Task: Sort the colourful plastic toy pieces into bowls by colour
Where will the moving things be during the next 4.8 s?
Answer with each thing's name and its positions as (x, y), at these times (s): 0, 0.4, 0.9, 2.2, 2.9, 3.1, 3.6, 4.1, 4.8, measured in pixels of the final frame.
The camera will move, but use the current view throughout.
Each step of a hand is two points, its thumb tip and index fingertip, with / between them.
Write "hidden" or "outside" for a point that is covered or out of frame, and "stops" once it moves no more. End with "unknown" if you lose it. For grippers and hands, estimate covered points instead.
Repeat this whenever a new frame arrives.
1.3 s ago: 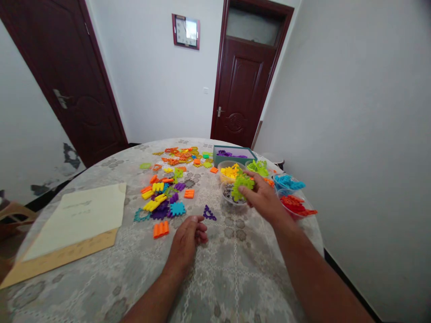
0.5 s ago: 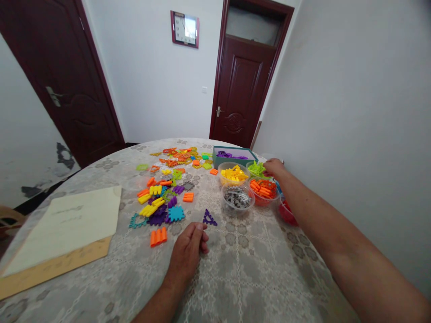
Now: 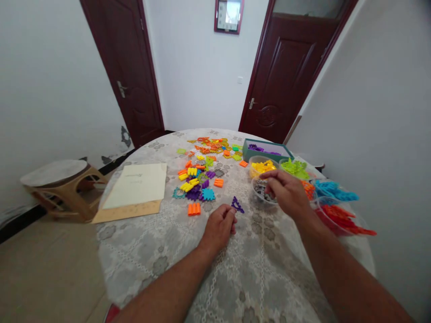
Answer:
orange ridged block: (194, 209) (200, 208) (208, 207) (224, 208) (226, 213) (229, 211) (241, 199) (236, 198) (311, 178)
orange ridged block: (219, 183) (219, 183) (219, 183) (219, 183) (219, 183) (219, 183) (221, 185) (223, 186) (226, 197)
left hand: (235, 210)/(237, 215) (200, 199)/(197, 192) (209, 208)/(208, 193) (226, 215)/(224, 196) (229, 220)/(230, 202) (230, 221)/(232, 203) (222, 188)/(227, 184) (221, 185)/(222, 184) (226, 201)/(226, 195)
right hand: (269, 179)/(263, 176) (237, 211)/(237, 197) (237, 212)/(233, 198) (238, 208)/(238, 201) (232, 213)/(233, 214) (233, 212)/(233, 216) (243, 203)/(241, 202) (241, 202)/(239, 200) (320, 181)/(312, 176)

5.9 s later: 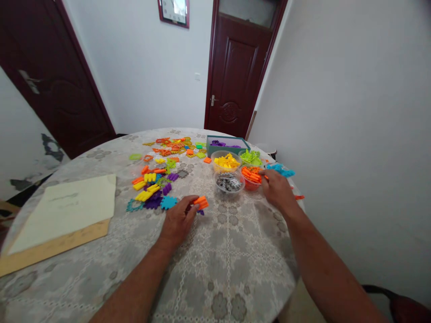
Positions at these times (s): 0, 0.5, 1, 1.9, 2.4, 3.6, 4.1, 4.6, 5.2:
orange ridged block: (201, 203) (217, 202) (261, 172) hidden hidden hidden hidden hidden hidden
purple triangle piece: (201, 212) (198, 201) (199, 207) (194, 210) (197, 202) (195, 205) (200, 200) (194, 203) (191, 207)
purple toothed square: (156, 203) (156, 203) (156, 203) hidden hidden (167, 203) (190, 203) (195, 208) (196, 208)
yellow ridged block: (147, 194) (147, 194) (147, 194) (147, 194) (147, 194) (147, 194) (147, 194) (147, 194) (155, 187)
left hand: (197, 206)/(198, 200) (204, 212)/(204, 211) (196, 207)/(196, 209) (160, 202)/(161, 194) (171, 203)/(166, 199) (170, 206)/(167, 200) (192, 208)/(189, 205) (173, 200)/(173, 195) (158, 193)/(151, 191)
right hand: (262, 179)/(256, 175) (224, 205)/(219, 202) (271, 173)/(263, 170) (194, 218)/(193, 209) (200, 205)/(196, 201) (200, 201)/(198, 204) (199, 199)/(200, 200) (196, 202)/(198, 202) (196, 207)/(192, 206)

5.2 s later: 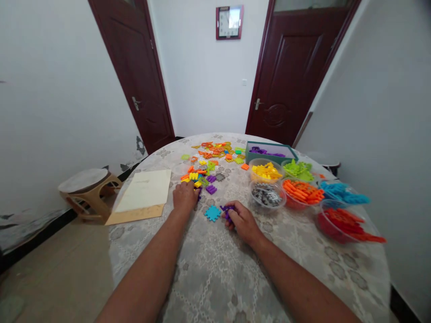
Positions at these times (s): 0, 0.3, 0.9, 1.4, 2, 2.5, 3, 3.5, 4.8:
purple toothed square: (194, 196) (194, 196) (194, 196) (194, 196) (194, 196) (194, 196) (194, 196) (196, 198) (219, 222)
yellow ridged block: (197, 184) (199, 185) (197, 189) (234, 178) (262, 168) hidden hidden hidden hidden
left hand: (199, 189)/(194, 186) (198, 189)/(194, 186) (198, 192)/(196, 189) (232, 182)/(232, 176) (252, 157)/(253, 159) (214, 217)/(213, 203) (216, 219)/(217, 204) (199, 204)/(196, 196) (214, 214)/(217, 219)
right hand: (229, 211)/(226, 208) (230, 210)/(226, 208) (233, 206)/(230, 205) (230, 209)/(227, 205) (229, 210)/(225, 206) (232, 206)/(229, 203) (232, 203)/(230, 200) (229, 205)/(229, 202) (226, 208)/(225, 206)

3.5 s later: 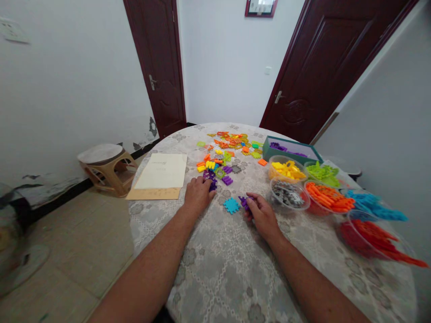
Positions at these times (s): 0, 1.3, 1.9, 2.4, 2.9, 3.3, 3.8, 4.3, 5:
purple toothed square: (246, 205) (245, 207) (244, 205) (241, 209) (240, 213) (240, 211) (264, 163) (287, 149) hidden
purple toothed square: (211, 186) (236, 214) (221, 198) (231, 210) (232, 214) (233, 212) (265, 166) (287, 149) hidden
left hand: (214, 192)/(211, 184) (233, 205)/(235, 211) (219, 201)/(224, 189) (226, 209)/(234, 198) (223, 218)/(237, 201) (231, 217)/(239, 204) (215, 187)/(215, 185) (208, 183)/(208, 182) (208, 197)/(210, 184)
right hand: (248, 198)/(246, 195) (245, 201)/(242, 199) (243, 201)/(244, 198) (235, 208)/(236, 204) (236, 211)/(237, 212) (233, 208)/(233, 207) (263, 158)/(264, 158) (293, 133)/(292, 132) (230, 213)/(231, 199)

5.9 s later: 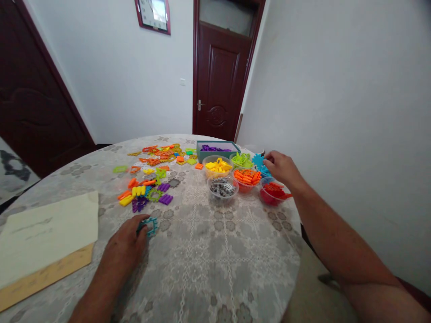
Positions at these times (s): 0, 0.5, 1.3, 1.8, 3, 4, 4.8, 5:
blue toothed square: (260, 162) (268, 169) hidden hidden hidden hidden hidden hidden
teal hollow square: (148, 227) (154, 225) (171, 242) (256, 168) hidden hidden hidden hidden
purple ridged block: (164, 187) (164, 187) (164, 187) (164, 187) (164, 187) (165, 200) (169, 218) (169, 218)
grey hollow square: (174, 183) (174, 183) (174, 183) (174, 183) (174, 183) hidden (187, 209) (187, 210)
lime green hollow square: (154, 195) (154, 195) (154, 195) (154, 195) (154, 195) (156, 214) (162, 236) (162, 236)
yellow ridged block: (139, 191) (139, 191) (139, 191) (139, 191) (139, 191) (152, 205) (154, 212) (154, 212)
left hand: (148, 227)/(149, 219) (155, 223)/(150, 216) (171, 237)/(172, 235) (170, 235)/(170, 229) (150, 228)/(153, 226) (145, 230)/(148, 227) (162, 244)/(162, 232) (162, 244)/(163, 234)
right hand: (264, 162)/(263, 162) (275, 171)/(274, 170) (190, 248)/(185, 240) (259, 174)/(257, 173) (181, 228)/(178, 212) (155, 221)/(159, 204) (190, 217)/(184, 207) (188, 218)/(186, 214)

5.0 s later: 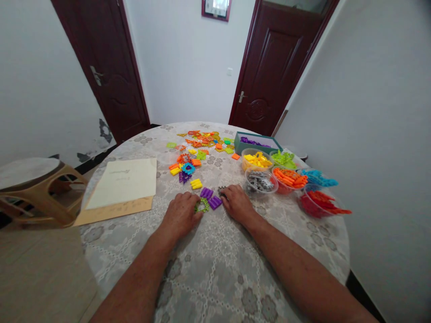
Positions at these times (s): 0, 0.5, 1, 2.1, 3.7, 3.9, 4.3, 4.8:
grey hollow square: (222, 191) (254, 177) (254, 179) hidden hidden hidden hidden hidden
lime green hollow square: (203, 205) (204, 205) (201, 205) (199, 204) (199, 198) (198, 198) (191, 196) hidden
yellow ridged block: (196, 184) (196, 184) (196, 184) (196, 184) (196, 184) (196, 184) (196, 184) (195, 201)
blue gear ring: (189, 169) (189, 169) (189, 169) (189, 169) (189, 169) (189, 169) (189, 169) (197, 189)
left hand: (200, 213)/(201, 205) (199, 212)/(201, 202) (195, 212)/(200, 201) (193, 210)/(197, 198) (194, 210)/(199, 202) (193, 210)/(198, 202) (189, 207)/(194, 197) (192, 207)/(191, 192)
right hand: (222, 198)/(221, 194) (252, 180)/(249, 179) (253, 182)/(251, 180) (217, 202)/(213, 191) (209, 145)/(213, 147) unknown

